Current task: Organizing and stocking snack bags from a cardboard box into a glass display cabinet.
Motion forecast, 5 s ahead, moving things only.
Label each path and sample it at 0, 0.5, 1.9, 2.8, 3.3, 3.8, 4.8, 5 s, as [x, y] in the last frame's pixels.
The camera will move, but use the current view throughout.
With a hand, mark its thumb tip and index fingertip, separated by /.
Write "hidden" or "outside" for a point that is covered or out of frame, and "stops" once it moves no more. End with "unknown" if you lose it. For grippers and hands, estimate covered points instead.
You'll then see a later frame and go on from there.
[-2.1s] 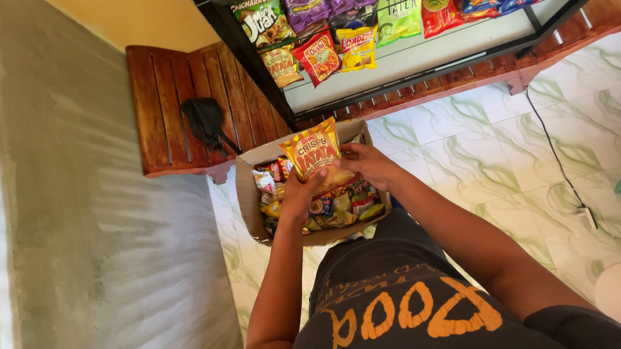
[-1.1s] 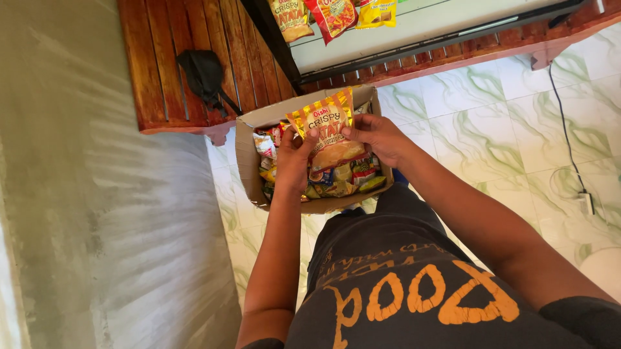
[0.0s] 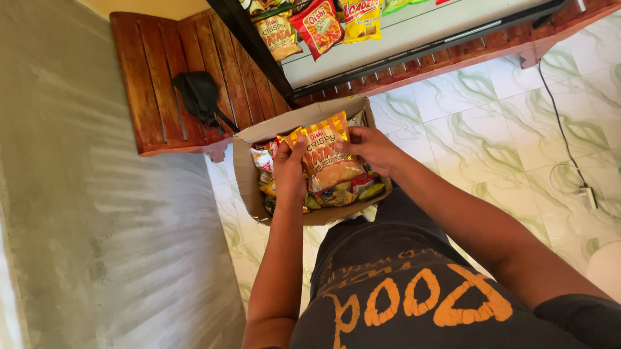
yellow Oishi Crispy Patata bag: [325, 153] [332, 167] [330, 166] [334, 163] [334, 145] [361, 138] [411, 119] [407, 122]
left hand: [299, 138]/[303, 135] [316, 143]/[316, 142] [306, 138]/[307, 131] [309, 140]/[309, 134] [326, 150]/[322, 140] [355, 143]/[346, 133] [408, 127]/[392, 120] [403, 131]/[391, 121]
right hand: [337, 145]/[332, 137] [330, 137]/[328, 135] [340, 134]/[335, 131] [335, 129]/[334, 128] [346, 131]/[347, 122] [379, 132]/[373, 129] [430, 112]/[410, 104] [425, 113]/[408, 109]

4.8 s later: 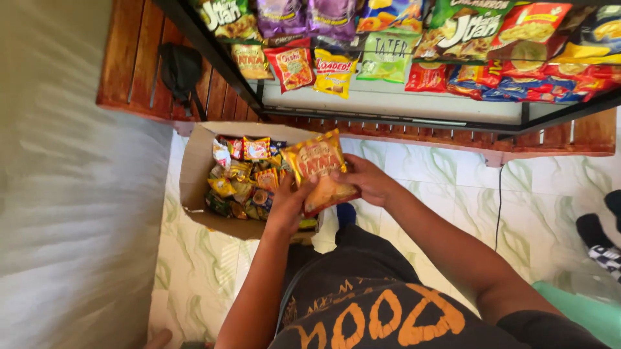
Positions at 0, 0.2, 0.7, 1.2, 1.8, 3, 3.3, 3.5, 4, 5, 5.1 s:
yellow Oishi Crispy Patata bag: [321, 172] [318, 173] [317, 178] [341, 151] [459, 60] outside outside outside outside outside outside
left hand: [313, 178]/[309, 168] [308, 180]/[306, 168] [308, 188]/[305, 172] [332, 160]/[323, 143] [449, 79]/[423, 58] outside outside outside outside outside outside
right hand: [334, 171]/[327, 159] [332, 170]/[326, 162] [332, 181]/[326, 169] [366, 163]/[366, 158] [489, 86]/[483, 72] outside outside outside outside outside outside

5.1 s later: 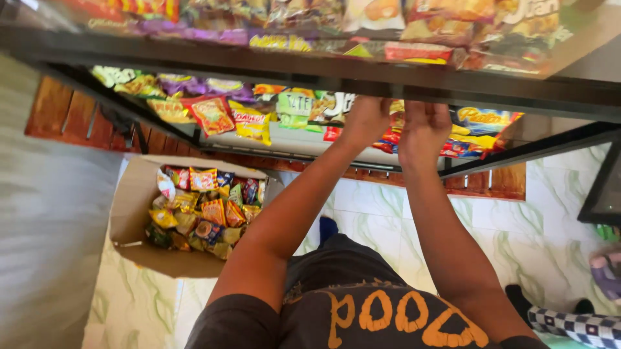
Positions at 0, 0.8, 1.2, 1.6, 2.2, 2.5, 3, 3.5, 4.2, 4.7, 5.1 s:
striped orange Oishi Prawn Crackers bag: [213, 212] [213, 212] [213, 212] [213, 212] [198, 222] [162, 242] [134, 260] [152, 256] [139, 266] [142, 267] [141, 257]
left hand: [384, 105]/[387, 97] [189, 265]/[191, 258] [164, 256]/[169, 253] [186, 231]/[185, 226] [186, 227]/[178, 222] [152, 245]/[153, 233] [136, 261]/[131, 246] [134, 250]/[147, 242] [120, 263]/[130, 251] [115, 246]/[127, 244] [112, 235]/[130, 236]
right hand: [415, 97]/[424, 83] [195, 246]/[192, 240] [188, 234]/[186, 230] [212, 216]/[212, 211] [205, 219]/[208, 214] [169, 233]/[175, 231] [120, 250]/[130, 241] [154, 245]/[166, 231] [148, 258]/[155, 242] [151, 242]/[156, 238] [136, 258]/[148, 238]

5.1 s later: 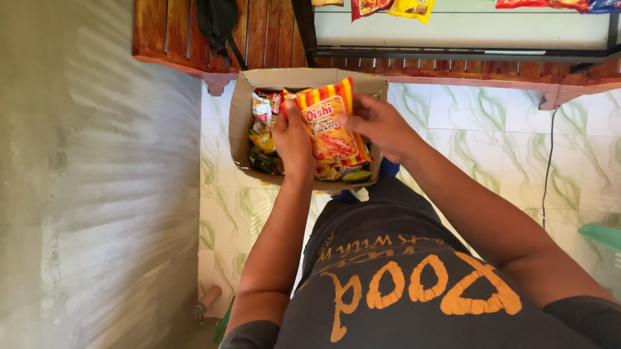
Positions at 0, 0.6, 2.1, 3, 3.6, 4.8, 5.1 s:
striped orange Oishi Prawn Crackers bag: [329, 126] [330, 111] [321, 109] [336, 118] [332, 124] [322, 133] [329, 135]
left hand: [289, 102]/[305, 106] [335, 129]/[328, 116] [318, 119]/[315, 113] [330, 127]/[326, 114] [316, 119]/[317, 114] [290, 117]/[293, 118] [285, 115]/[282, 106]
right hand: [343, 117]/[338, 101] [350, 138]/[346, 111] [355, 141]/[347, 128] [354, 127]/[348, 112] [348, 135]/[342, 118] [341, 137]/[334, 126] [346, 141]/[341, 127]

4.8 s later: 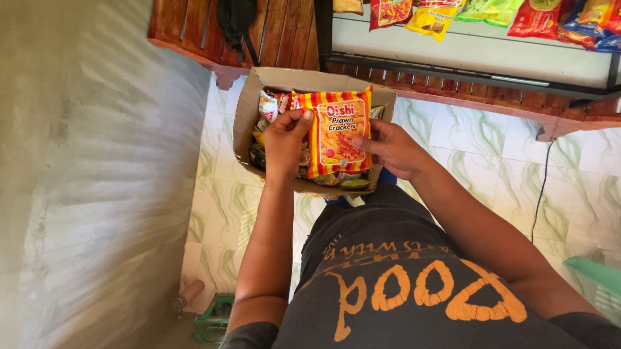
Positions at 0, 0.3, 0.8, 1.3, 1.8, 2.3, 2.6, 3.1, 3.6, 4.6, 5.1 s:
striped orange Oishi Prawn Crackers bag: [337, 132] [344, 135] [340, 145] [353, 159] [355, 140] [345, 134] [345, 135] [347, 133] [351, 134] [344, 145] [343, 147]
left hand: [308, 113]/[309, 115] [303, 110]/[301, 102] [323, 109]/[322, 120] [345, 126]/[342, 132] [354, 146]/[349, 134] [326, 119]/[326, 120] [318, 119]/[324, 121] [307, 108]/[308, 105] [318, 106]/[320, 111] [314, 113]/[319, 120] [309, 110]/[320, 120]
right hand: [357, 138]/[350, 126] [361, 142]/[356, 128] [355, 154]/[351, 140] [363, 126]/[354, 129] [375, 110]/[364, 112] [363, 140]/[361, 124] [363, 139]/[360, 123] [367, 137]/[362, 120] [365, 140]/[362, 121] [367, 111]/[359, 116] [368, 112]/[361, 115]

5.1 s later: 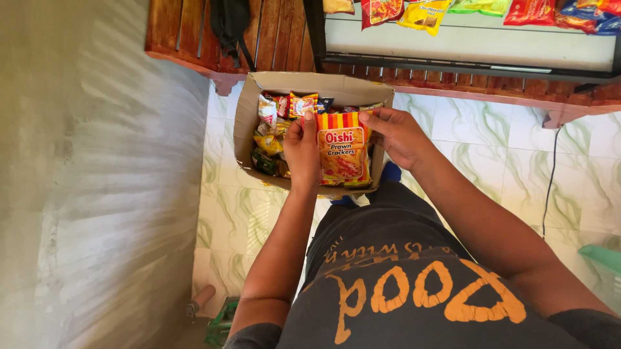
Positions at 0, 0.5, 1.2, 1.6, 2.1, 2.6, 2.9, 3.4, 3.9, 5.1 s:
striped orange Oishi Prawn Crackers bag: [343, 148] [349, 140] [355, 135] [357, 143] [365, 148] [363, 150] [360, 149] [351, 146] [333, 124] [338, 117]
left hand: [307, 114]/[318, 123] [307, 110]/[323, 118] [350, 130]/[345, 122] [360, 148]/[341, 135] [368, 151]/[346, 144] [362, 151]/[346, 141] [355, 149]/[348, 139] [345, 143]/[340, 133] [323, 123]/[323, 120] [346, 160]/[333, 126]
right hand: [366, 113]/[358, 116] [359, 131]/[356, 121] [376, 108]/[368, 110] [350, 124]/[351, 105] [353, 121]/[352, 112] [350, 121]/[353, 115] [361, 115]/[360, 115] [378, 116]/[374, 120] [357, 122]/[353, 119] [360, 138]/[354, 135]

